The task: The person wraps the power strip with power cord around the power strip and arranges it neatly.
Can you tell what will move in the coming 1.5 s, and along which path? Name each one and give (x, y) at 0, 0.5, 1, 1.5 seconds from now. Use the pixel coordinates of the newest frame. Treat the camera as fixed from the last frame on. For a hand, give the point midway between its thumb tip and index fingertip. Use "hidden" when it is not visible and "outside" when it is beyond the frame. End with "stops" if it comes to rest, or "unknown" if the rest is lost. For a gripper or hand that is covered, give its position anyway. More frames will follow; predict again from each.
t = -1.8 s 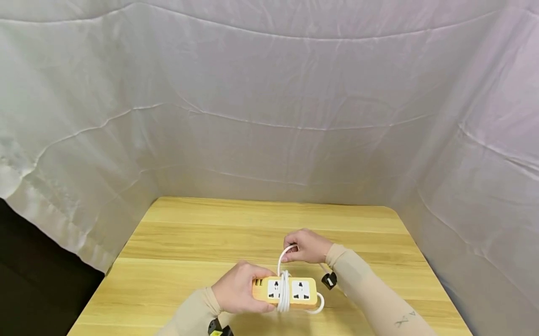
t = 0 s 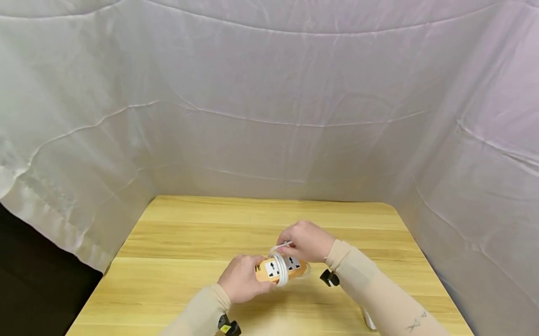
orange power strip with white cord: (280, 268) (272, 254) (269, 246) (265, 245)
left hand: (275, 278) (270, 262) (266, 255) (263, 254)
right hand: (280, 250) (276, 250) (277, 258) (288, 274)

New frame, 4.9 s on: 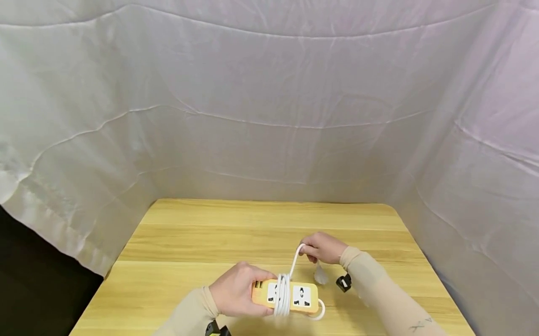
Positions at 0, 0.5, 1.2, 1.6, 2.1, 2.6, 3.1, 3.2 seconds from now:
orange power strip with white cord: (285, 296) (281, 288) (279, 282) (278, 274) (274, 262) (272, 256) (271, 256) hidden
left hand: (278, 300) (275, 295) (271, 289) (272, 283) (271, 268) stops
right hand: (302, 254) (301, 249) (298, 248) (298, 252) (287, 263) (286, 272) (285, 283) unknown

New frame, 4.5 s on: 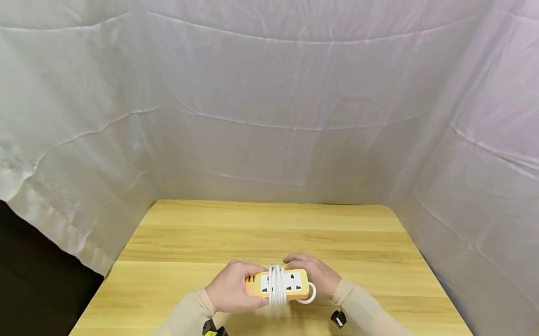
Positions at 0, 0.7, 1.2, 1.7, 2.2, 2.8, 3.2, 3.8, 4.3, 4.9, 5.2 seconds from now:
orange power strip with white cord: hidden (283, 297) (281, 298) (279, 292) (279, 287) (284, 293) (284, 297) (281, 300) (281, 299) (280, 288) (280, 289)

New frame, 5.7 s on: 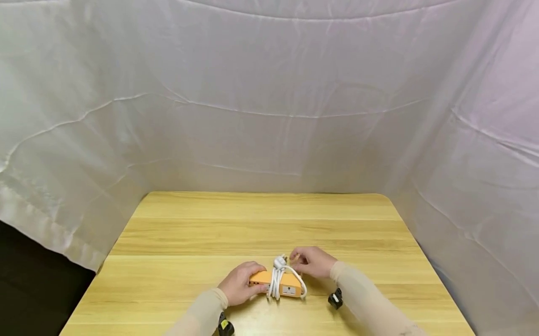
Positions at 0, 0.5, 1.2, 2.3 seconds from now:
orange power strip with white cord: (277, 283) (276, 282) (274, 269) (275, 276)
left hand: (270, 280) (270, 282) (266, 269) (270, 271)
right hand: (292, 264) (282, 264) (288, 249) (283, 244)

